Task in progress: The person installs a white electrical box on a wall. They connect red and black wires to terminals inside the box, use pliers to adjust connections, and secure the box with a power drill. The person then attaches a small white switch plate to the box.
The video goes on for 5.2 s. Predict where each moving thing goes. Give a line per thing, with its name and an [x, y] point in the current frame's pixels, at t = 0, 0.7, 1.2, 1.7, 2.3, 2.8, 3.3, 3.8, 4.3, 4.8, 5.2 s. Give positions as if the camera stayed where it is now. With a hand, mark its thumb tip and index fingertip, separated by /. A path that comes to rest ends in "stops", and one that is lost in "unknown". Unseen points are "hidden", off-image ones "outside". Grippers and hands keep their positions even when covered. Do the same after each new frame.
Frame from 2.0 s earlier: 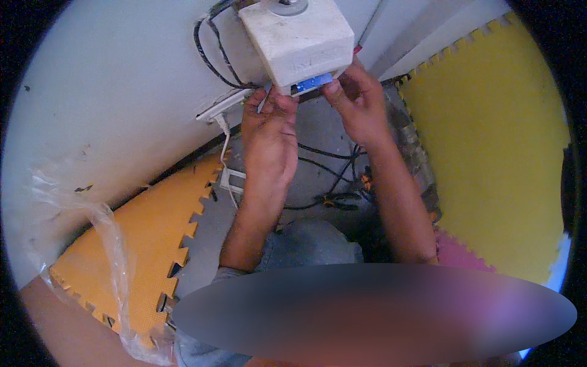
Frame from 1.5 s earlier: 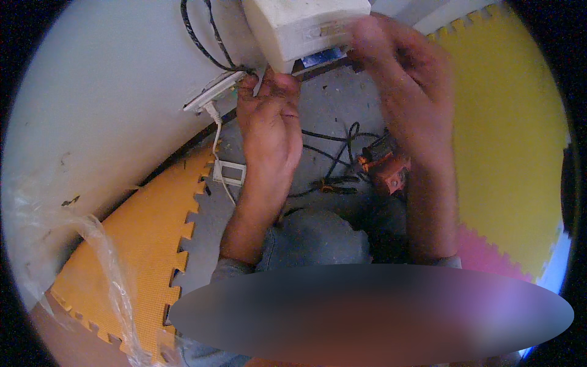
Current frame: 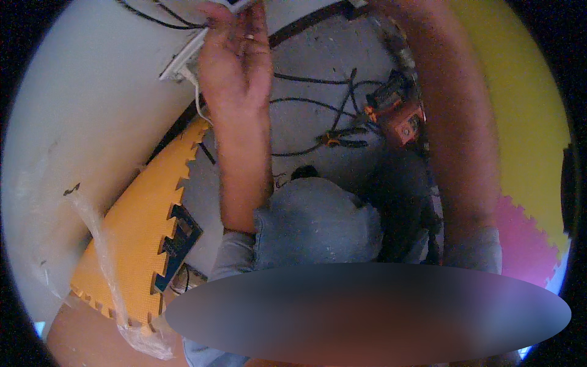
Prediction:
white electrical box cover: [234, 4] outside outside outside outside outside outside outside outside outside outside
left hand: [191, 15]/outside [194, 3]/[223, 1] outside [252, 15]/outside [223, 16]/outside [236, 17]/outside [248, 6]/outside unknown
right hand: outside outside outside outside outside outside [305, 12]/[278, 13] outside/[275, 8] outside outside/[296, 6] outside/[307, 7]

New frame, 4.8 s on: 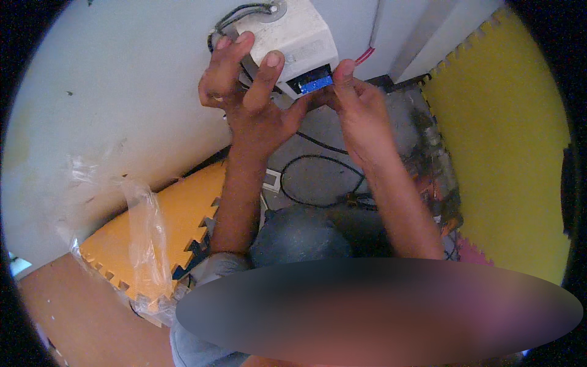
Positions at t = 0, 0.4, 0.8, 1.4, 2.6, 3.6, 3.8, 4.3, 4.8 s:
white electrical box cover: [293, 50] [302, 49] [292, 34] [308, 42] [283, 67] [268, 51] [254, 45] [238, 37] [245, 41]
left hand: [318, 86]/[272, 53] [293, 47]/[270, 37] [291, 21]/[239, 27] [273, 71]/[256, 65] [277, 74]/[297, 72] [304, 61]/[250, 12] [299, 60]/[251, 15] [278, 72]/[241, 30] [259, 76]/[216, 39]
right hand: [336, 57]/[309, 80] [345, 57]/[316, 82] [335, 48]/[314, 76] [348, 50]/[339, 62] [330, 44]/[319, 63] [342, 61]/[327, 69] [326, 66]/[313, 66] [311, 74]/[293, 66] [298, 74]/[280, 69]

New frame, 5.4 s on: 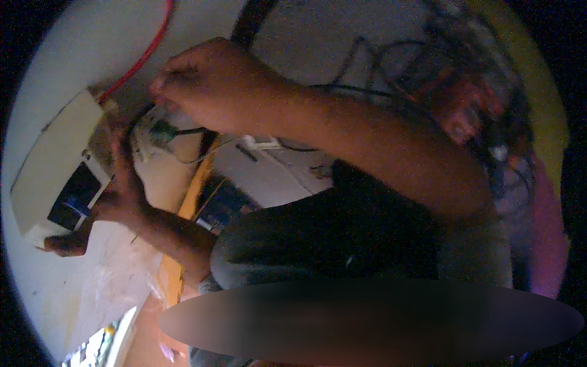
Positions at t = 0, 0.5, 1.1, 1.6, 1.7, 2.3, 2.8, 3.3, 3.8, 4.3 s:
blue cordless drill: [500, 161] [500, 161] [503, 156] [391, 295] [370, 285] [405, 247] [398, 241] [395, 246] [396, 230] [394, 231]
white electrical box cover: [62, 172] [62, 145] [64, 216] [69, 228] [72, 211] [77, 208] [77, 211] [79, 184] [68, 224] [67, 202]
left hand: [100, 144]/[71, 141] [118, 114]/[56, 120] [101, 111]/[36, 240] [89, 136]/[30, 236] [94, 117]/[29, 227] [106, 111]/[33, 224] [109, 110]/[31, 227] [100, 102]/[39, 208] [93, 111]/[30, 240] [89, 103]/[38, 226]
right hand: [166, 90]/[171, 91] [504, 176]/[515, 156] [519, 152]/[517, 129] [417, 251]/[433, 210] [407, 253]/[424, 210] [426, 208]/[434, 181] [423, 204]/[435, 169] [418, 204]/[439, 179] [421, 197]/[432, 163] [413, 201]/[420, 173]

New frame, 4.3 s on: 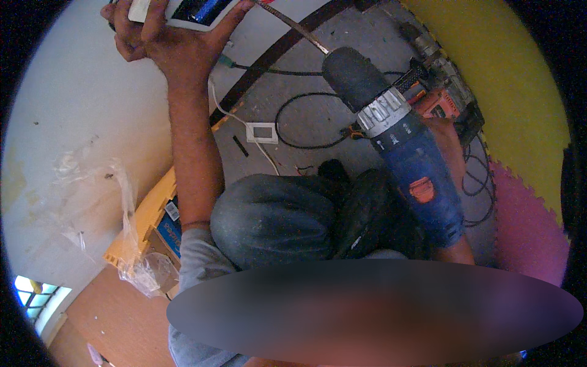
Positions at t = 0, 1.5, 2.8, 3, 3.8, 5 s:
blue cordless drill: [401, 143] [387, 165] [414, 173] [463, 186] [432, 179] [453, 198]
white electrical box cover: [187, 11] [185, 12] outside outside stops
left hand: outside outside [224, 18]/[147, 12] [287, 87]/[267, 71] [403, 33]/[404, 24] outside
right hand: [405, 146]/[409, 122] [394, 159]/[398, 134] [438, 158]/[439, 135] [461, 188]/[470, 170] [440, 189]/[448, 172] [454, 202]/[458, 175]

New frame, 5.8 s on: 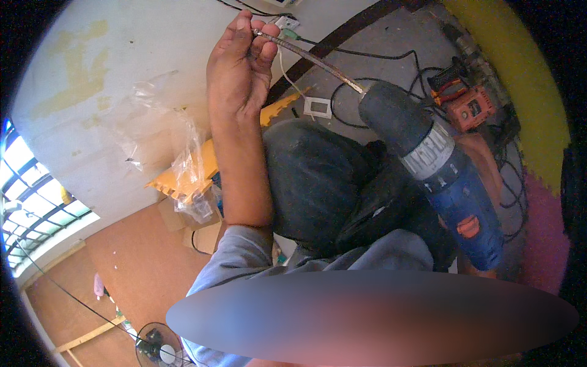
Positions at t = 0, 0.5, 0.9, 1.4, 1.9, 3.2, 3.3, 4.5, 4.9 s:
blue cordless drill: [443, 176] [442, 176] [420, 182] [425, 190] [422, 189] [382, 165] [377, 164] [386, 163] [374, 150]
small metal screw: [254, 32] [252, 32] [258, 26] [250, 39] [250, 36] [264, 14] [263, 16] [270, 19] [256, 25]
left hand: [237, 23]/[250, 14] [234, 22]/[249, 15] [262, 20]/[259, 15] [232, 23]/[241, 16] [233, 20]/[235, 15] [251, 9]/[263, 8] [251, 9]/[262, 8] [256, 12]/[266, 12] [244, 7]/[263, 4]
right hand: [449, 174]/[451, 147] [451, 166]/[449, 142] [440, 167]/[443, 140] [435, 174]/[439, 145] [434, 175]/[435, 147] [412, 154]/[413, 128] [410, 154]/[411, 129] [414, 154]/[415, 126] [404, 144]/[404, 117]

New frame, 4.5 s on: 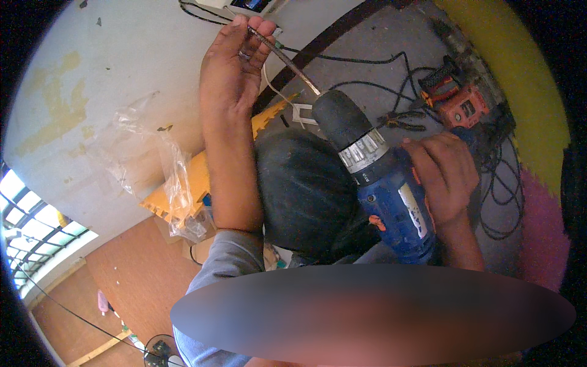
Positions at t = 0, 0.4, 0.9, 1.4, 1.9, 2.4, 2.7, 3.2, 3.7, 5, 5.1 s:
blue cordless drill: [379, 180] [366, 169] [338, 136] [337, 143] [473, 164] [488, 202] [490, 193] hidden hidden hidden hidden
white electrical box cover: [240, 6] [240, 6] [240, 6] [240, 6] [240, 6] [240, 6] [240, 6] [240, 6] [235, 12] [270, 16] [270, 17]
small metal screw: [249, 28] [234, 36] [218, 45] [210, 50] hidden hidden hidden hidden [190, 39] hidden hidden
left hand: [233, 23]/[243, 21] [219, 18]/[240, 13] [200, 37]/[222, 24] [191, 45]/[213, 28] [215, 36]/[235, 30] [372, 112]/[374, 88] [311, 32]/[318, 32] [236, 28]/[207, 14] [205, 22]/[167, 16] [298, 36]/outside [305, 42]/[220, 0]
right hand: [408, 168]/[408, 140] [397, 160]/[396, 133] [378, 130]/[380, 103] [371, 124]/[373, 103] [490, 164]/[496, 141] [501, 202]/[506, 194] [502, 180]/[506, 172] [331, 33]/[318, 32] [280, 24]/[280, 15] [305, 43]/[289, 32] [308, 46]/[291, 33]

